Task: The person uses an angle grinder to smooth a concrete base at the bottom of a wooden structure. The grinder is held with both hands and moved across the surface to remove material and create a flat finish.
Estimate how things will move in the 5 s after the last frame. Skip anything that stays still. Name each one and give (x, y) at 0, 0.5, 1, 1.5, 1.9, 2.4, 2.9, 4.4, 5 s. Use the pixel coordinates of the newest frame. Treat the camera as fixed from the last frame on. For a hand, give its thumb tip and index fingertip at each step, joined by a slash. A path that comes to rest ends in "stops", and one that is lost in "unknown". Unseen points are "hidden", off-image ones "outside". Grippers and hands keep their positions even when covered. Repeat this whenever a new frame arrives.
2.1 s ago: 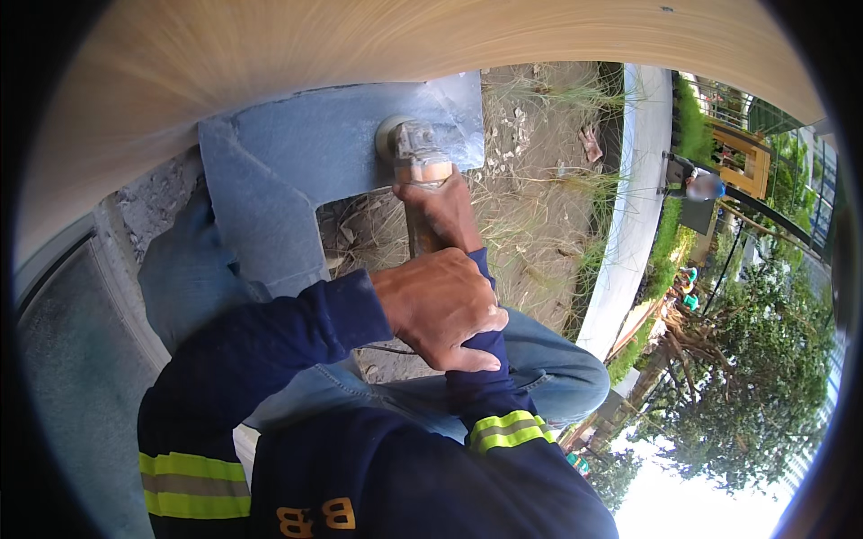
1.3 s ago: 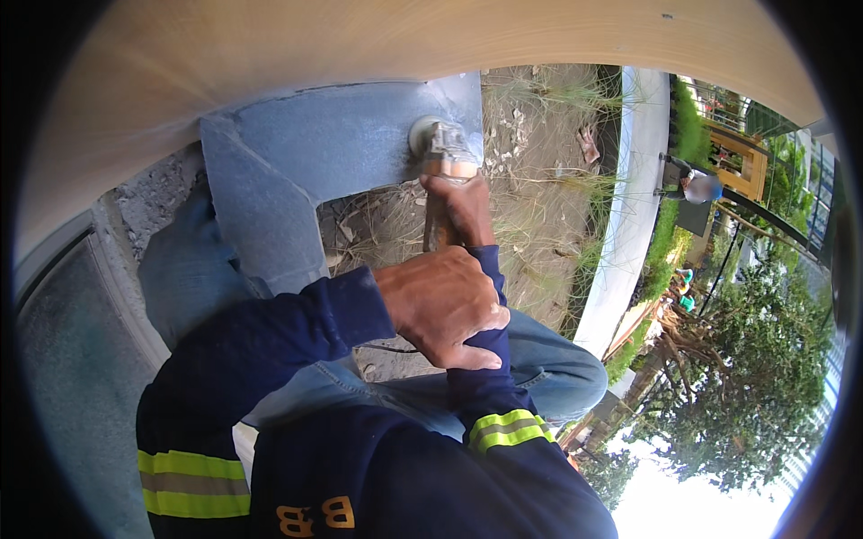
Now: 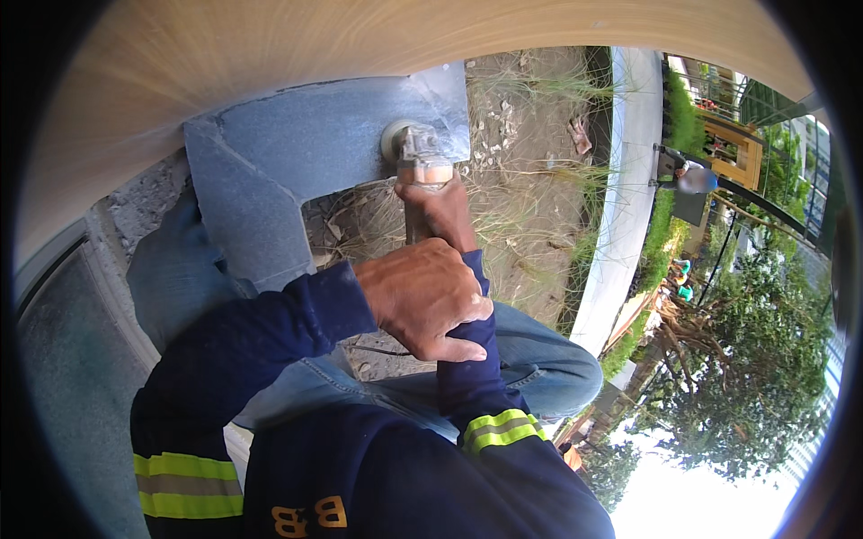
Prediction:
orange and gray angle grinder: (421, 202) (425, 195) (461, 191) (465, 194) (419, 194) (457, 189) (475, 194) (475, 201) (474, 206)
right hand: (402, 187)/(421, 172) (408, 180)/(424, 165) (452, 166)/(459, 161) (452, 165)/(459, 161) (401, 181)/(423, 163) (445, 162)/(454, 158) (461, 161)/(469, 159) (469, 172)/(477, 170) (459, 178)/(464, 176)

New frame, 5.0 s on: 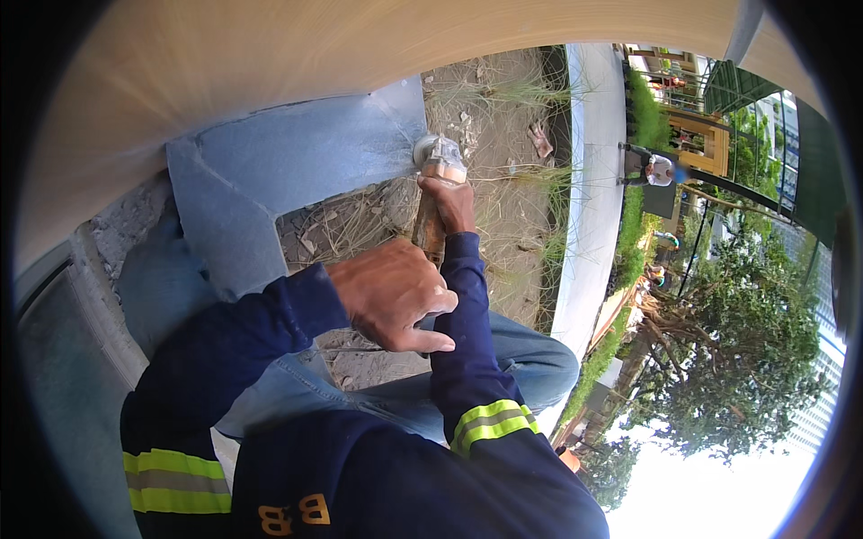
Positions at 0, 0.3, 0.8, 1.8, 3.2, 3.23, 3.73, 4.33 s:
orange and gray angle grinder: (433, 208) (393, 214) (431, 203) (386, 209) (381, 203) (380, 202) (408, 200) (420, 203)
left hand: (440, 344)/(414, 309) (440, 340)/(415, 306) (441, 342)/(416, 307) (439, 338)/(413, 302) (388, 280)/(365, 257) (379, 282)/(360, 257) (345, 328)/(340, 294) (351, 341)/(349, 306)
right hand: (416, 182)/(422, 180) (378, 197)/(389, 189) (416, 175)/(424, 172) (371, 192)/(385, 179) (364, 196)/(373, 186) (364, 196)/(373, 185) (400, 172)/(409, 172) (410, 179)/(418, 180)

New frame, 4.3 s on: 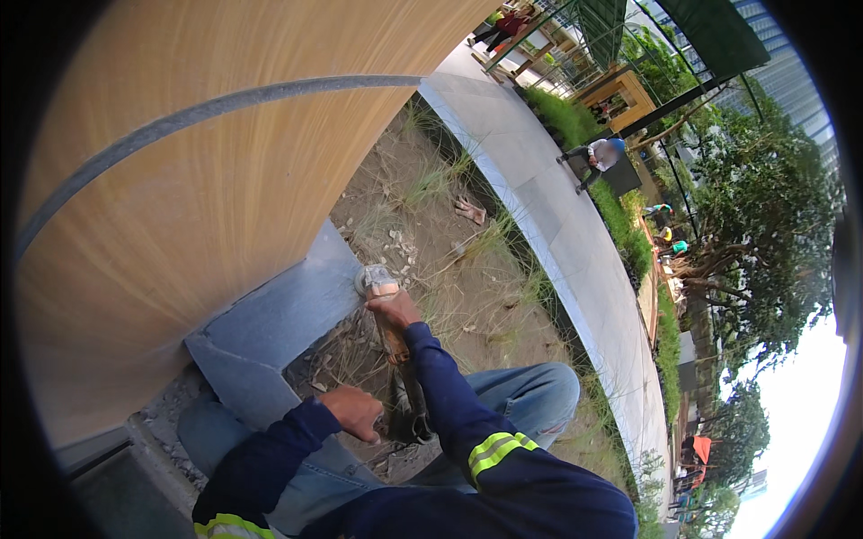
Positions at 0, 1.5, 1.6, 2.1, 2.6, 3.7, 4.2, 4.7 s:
orange and gray angle grinder: (390, 321) (402, 324) (385, 337) (395, 334) (369, 363) (404, 330) (400, 333) (373, 359)
right hand: (371, 306)/(380, 304) (385, 306)/(393, 305) (365, 320)/(372, 318) (375, 315)/(382, 311) (345, 349)/(351, 339) (383, 311)/(391, 309) (379, 312)/(385, 309) (350, 348)/(353, 338)

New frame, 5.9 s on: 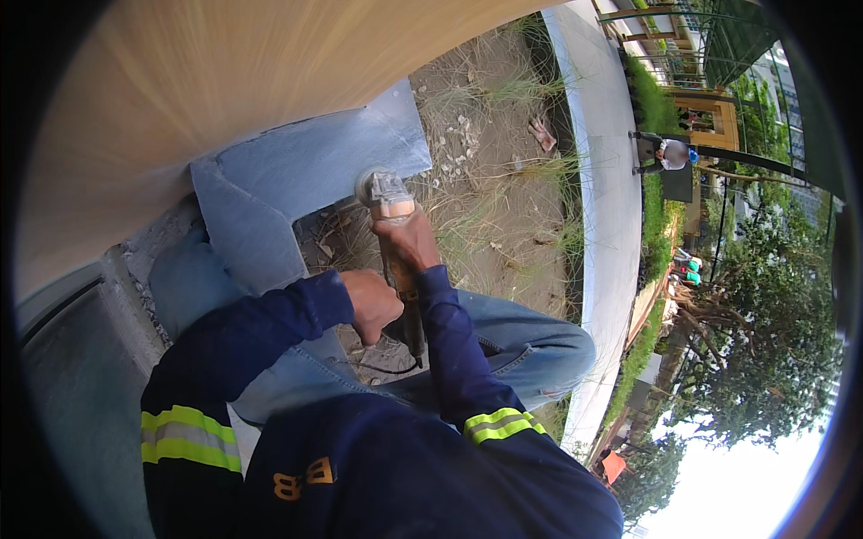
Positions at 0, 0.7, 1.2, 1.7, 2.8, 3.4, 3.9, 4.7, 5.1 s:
orange and gray angle grinder: (396, 247) (392, 241) (434, 227) (414, 228) (394, 223) (402, 213) (434, 217) (422, 219) (428, 205)
right hand: (379, 224)/(388, 213) (373, 218)/(385, 208) (422, 197)/(427, 195) (395, 200)/(402, 197) (371, 199)/(378, 193) (381, 183)/(389, 181) (420, 181)/(426, 180) (403, 181)/(412, 178) (413, 170)/(422, 168)

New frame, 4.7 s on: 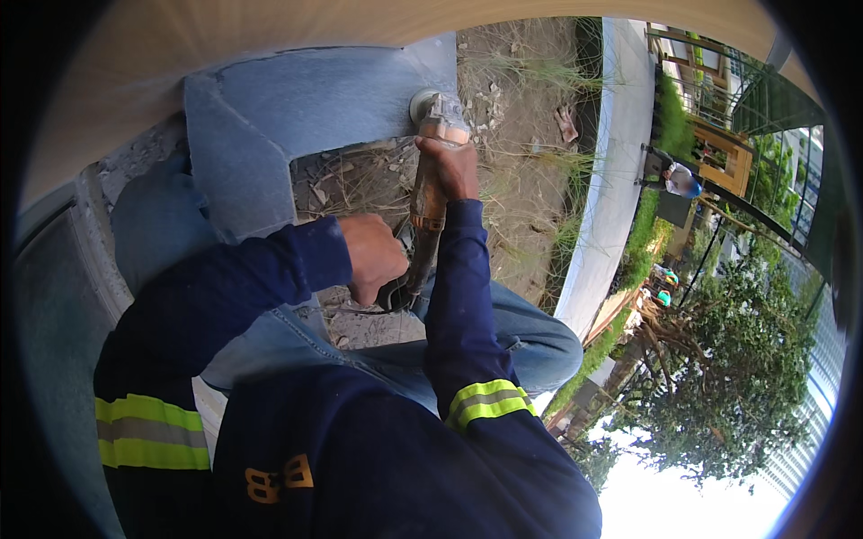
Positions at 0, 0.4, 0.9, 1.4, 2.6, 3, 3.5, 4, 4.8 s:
orange and gray angle grinder: (433, 182) (441, 168) (443, 176) (443, 181) (427, 196) (409, 177) (415, 176) (414, 173) (390, 159)
left hand: (355, 288)/(364, 275) (357, 288)/(367, 276) (358, 290)/(367, 275) (356, 290)/(364, 276) (422, 250)/(406, 237) (414, 239)/(406, 228) (407, 240)/(398, 233) (400, 237)/(388, 230) (382, 245)/(370, 251)
right hand: (422, 138)/(431, 136) (435, 127)/(444, 128) (435, 131)/(441, 132) (437, 136)/(444, 137) (421, 157)/(431, 156) (407, 139)/(418, 140) (418, 130)/(430, 134) (416, 147)/(414, 149) (390, 129)/(391, 133)

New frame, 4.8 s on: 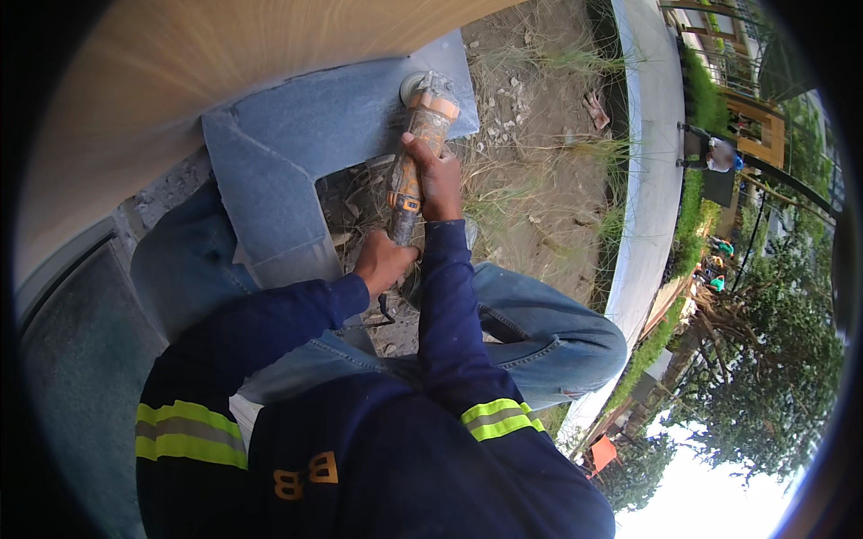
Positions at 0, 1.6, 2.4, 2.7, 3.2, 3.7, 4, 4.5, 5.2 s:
orange and gray angle grinder: (414, 167) (424, 160) (403, 172) (409, 164) (413, 161) (419, 163) (412, 159) (411, 153) (423, 183)
left hand: (416, 253)/(405, 260) (418, 238)/(408, 247) (399, 266)/(395, 269) (404, 257)/(400, 257) (414, 253)/(408, 257) (419, 255)/(413, 263) (414, 251)/(409, 255) (414, 245)/(405, 254) (417, 272)/(410, 280)
right hand: (408, 138)/(412, 141) (418, 128)/(422, 133) (398, 146)/(402, 150) (405, 136)/(407, 141) (409, 131)/(411, 137) (414, 133)/(414, 141) (410, 126)/(410, 135) (407, 122)/(408, 130) (420, 155)/(422, 159)

